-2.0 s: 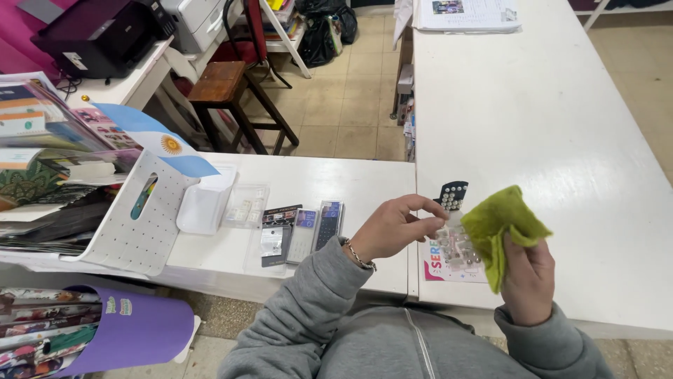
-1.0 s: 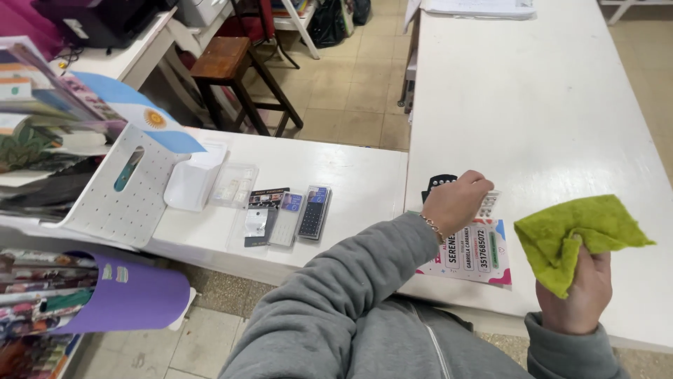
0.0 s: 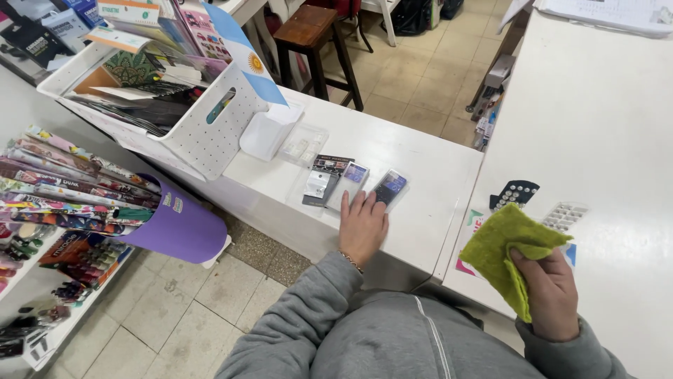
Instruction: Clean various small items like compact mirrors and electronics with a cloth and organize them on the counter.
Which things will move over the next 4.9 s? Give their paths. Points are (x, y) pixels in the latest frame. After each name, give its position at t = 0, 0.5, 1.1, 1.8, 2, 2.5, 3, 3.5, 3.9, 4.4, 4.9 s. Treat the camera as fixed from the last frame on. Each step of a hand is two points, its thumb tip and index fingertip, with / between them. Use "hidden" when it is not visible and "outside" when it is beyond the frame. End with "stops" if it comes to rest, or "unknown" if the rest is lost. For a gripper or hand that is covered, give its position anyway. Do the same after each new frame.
green cleaning cloth: (509, 248) (479, 245) (469, 243) (570, 285) (597, 313) (470, 251) (410, 232) (410, 233) (396, 229) (393, 226) (411, 245)
black stud case with blue label: (386, 191) (392, 196) (356, 173) (473, 229) (520, 245) (501, 245) stops
white stud case with blue label: (348, 185) (345, 182) (340, 165) (498, 220) (491, 224) (475, 233) (461, 242) stops
black and grey jewelry card packets: (323, 180) (323, 180) (323, 180) (323, 180) (323, 180) (323, 180) (333, 191) (338, 197) (342, 186) (342, 201) (366, 215)
left hand: (385, 215)/(380, 210) (392, 214)/(382, 196) (362, 193)/(349, 173) (454, 253)/(461, 211) (495, 263)/(513, 226) (372, 207)/(360, 180) (359, 246)/(347, 208) (334, 234)/(343, 230) (352, 243)/(356, 208) (332, 239)/(340, 235) (341, 249)/(350, 246)
right hand: (524, 254)/(520, 239) (490, 252)/(487, 238) (481, 249)/(479, 235) (577, 298)/(587, 279) (605, 329)/(614, 312) (481, 258)/(477, 243) (420, 238)/(415, 227) (419, 240)/(416, 227) (404, 236)/(403, 224) (400, 232)/(400, 219) (417, 247)/(420, 235)

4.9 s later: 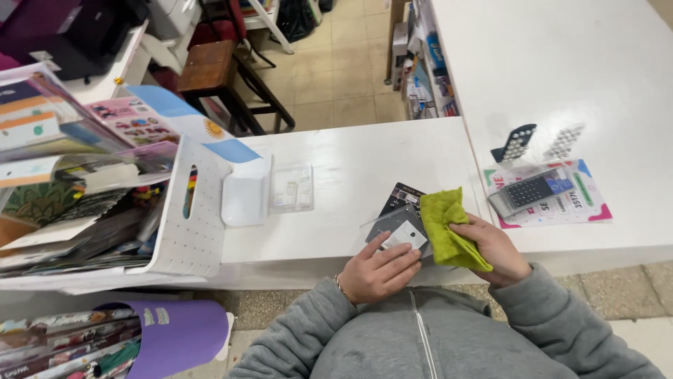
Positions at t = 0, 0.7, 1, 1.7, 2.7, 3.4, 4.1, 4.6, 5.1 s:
green cleaning cloth: (448, 227) (657, 225) (662, 203) (467, 213) (425, 241) (597, 219) (425, 229) (359, 241) (363, 241)
black and grey jewelry card packets: (401, 222) (609, 206) (601, 190) (606, 192) stops
clear square plastic box: (291, 188) (291, 188) (291, 188) (291, 188) (368, 215) (530, 180) stops
white plastic tray: (246, 193) (246, 193) (246, 193) (246, 193) (246, 193) (246, 193) (246, 193) (247, 186) (268, 177)
left hand: (413, 270)/(418, 262) (623, 254)/(639, 252) (615, 233)/(628, 226) (363, 215)/(354, 203) (374, 237)/(361, 200) (528, 205)/(521, 171) (366, 215)/(355, 205) (280, 202)/(254, 184) (286, 199)/(280, 185)
right hand: (458, 226)/(449, 213) (671, 228)/(654, 212) outside/(668, 190) (479, 213)/(460, 188) (429, 238)/(418, 219) (615, 218)/(605, 196) (438, 225)/(420, 207) (370, 238)/(352, 220) (368, 233)/(353, 215)

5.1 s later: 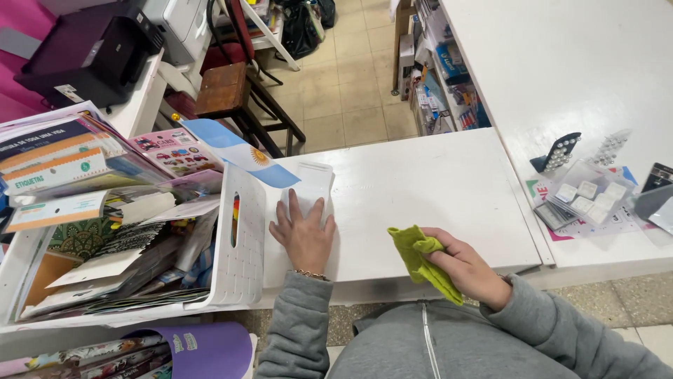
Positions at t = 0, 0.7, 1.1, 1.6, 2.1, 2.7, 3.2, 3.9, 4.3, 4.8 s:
green cleaning cloth: (421, 258) (533, 237) outside outside outside (461, 224) (458, 158) (377, 156) (289, 181) (286, 260)
white plastic tray: (310, 195) (485, 173) outside outside outside stops
left hand: (328, 217)/(322, 202) (478, 198)/(452, 163) outside outside outside (440, 219)/(445, 200) (367, 214)/(364, 196) (321, 217)/(312, 203) (294, 256)/(287, 239) (316, 264)/(310, 242)
right hand: (427, 250)/(407, 231) (552, 239)/(533, 214) outside outside outside (456, 247)/(467, 209) (448, 166)/(464, 144) (371, 171)/(376, 148) (293, 181)/(303, 149) (300, 293)/(287, 274)

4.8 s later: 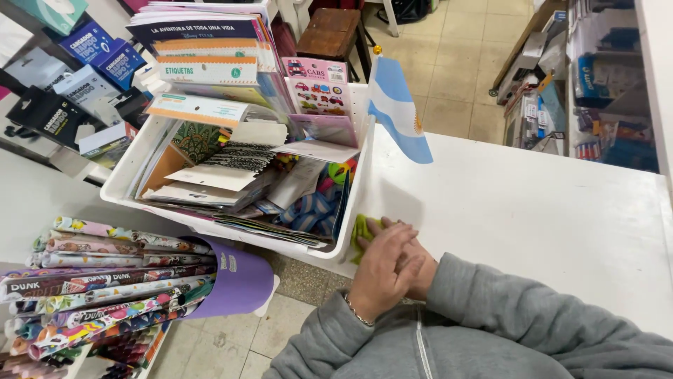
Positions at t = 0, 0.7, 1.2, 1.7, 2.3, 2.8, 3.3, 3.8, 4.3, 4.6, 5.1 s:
green cleaning cloth: (364, 234) (380, 238) (487, 256) (633, 362) outside outside outside (508, 273) (522, 245) (530, 241) (538, 254)
white plastic tray: outside outside outside outside outside outside outside (490, 348) (454, 252) (505, 285) (489, 271)
left hand: (419, 256)/(415, 231) (434, 286)/(433, 263) (568, 314)/(567, 297) outside outside outside outside (485, 338)/(487, 294) (407, 237)/(422, 231) (487, 257)/(489, 248) (443, 235)/(454, 225)
right hand: (370, 271)/(358, 246) (385, 281)/(381, 243) (502, 301)/(497, 275) outside/(649, 351) outside outside outside (498, 293)/(498, 232) (512, 253)/(530, 214) (527, 260)/(530, 217) (523, 275)/(510, 237)

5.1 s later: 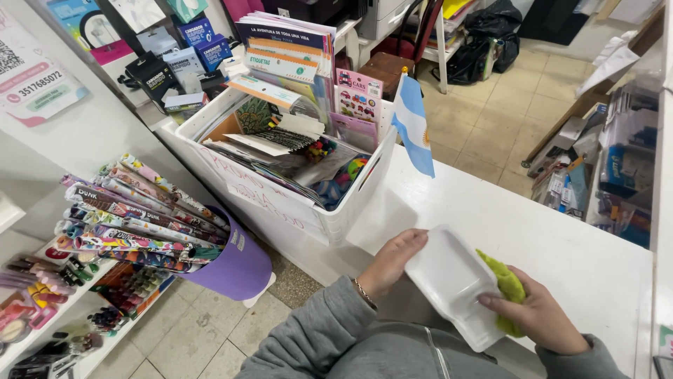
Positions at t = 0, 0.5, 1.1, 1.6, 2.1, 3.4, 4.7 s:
green cleaning cloth: (506, 286) (489, 276) (436, 291) (473, 258) (505, 284) (472, 288) (538, 249)
white plastic tray: (455, 284) (447, 259) (450, 250) (453, 293) (471, 324) (472, 240) (477, 287)
left hand: (422, 239)/(434, 237) (425, 234)/(444, 235) (428, 237)/(445, 236) (458, 261)/(470, 243) (473, 307)/(477, 291) (450, 257)/(454, 248) (462, 275)/(451, 263)
right hand: (487, 300)/(487, 268) (493, 277)/(502, 242) (447, 317)/(432, 301) (468, 279)/(469, 244) (494, 301)/(497, 261) (457, 289)/(462, 271) (554, 264)/(537, 239)

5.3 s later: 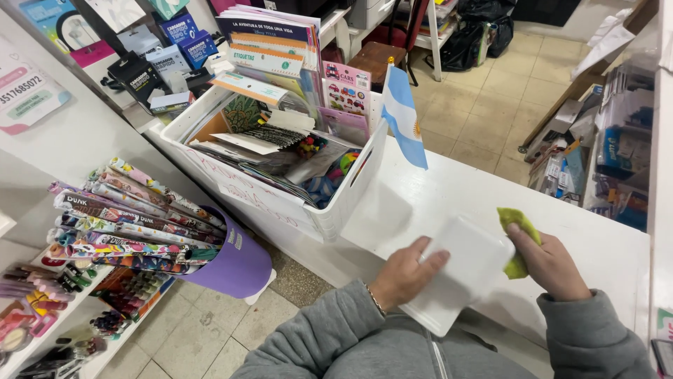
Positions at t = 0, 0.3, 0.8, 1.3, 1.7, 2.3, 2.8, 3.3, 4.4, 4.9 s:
green cleaning cloth: (517, 238) (467, 231) (470, 211) (485, 208) (428, 213) (449, 222) outside outside (518, 270) (551, 272)
clear square plastic box: hidden hidden hidden hidden hidden outside outside outside (516, 308) (520, 266)
white plastic tray: (459, 272) (419, 238) (441, 242) (400, 183) (401, 185) (392, 177) stops
left hand: (442, 255)/(431, 239) (414, 220)/(411, 227) (411, 233)/(406, 229) (397, 200)/(399, 205) (396, 202)/(398, 213) (424, 240)/(427, 227) (601, 332)/(595, 318) outside (501, 275)/(510, 277) (508, 271)/(504, 271)
right hand: (514, 229)/(512, 257) (447, 231)/(449, 242) (455, 234)/(456, 225) (461, 223)/(468, 204) (412, 228)/(419, 207) (433, 236)/(446, 208) outside outside (521, 284)/(511, 258) (552, 264)/(549, 253)

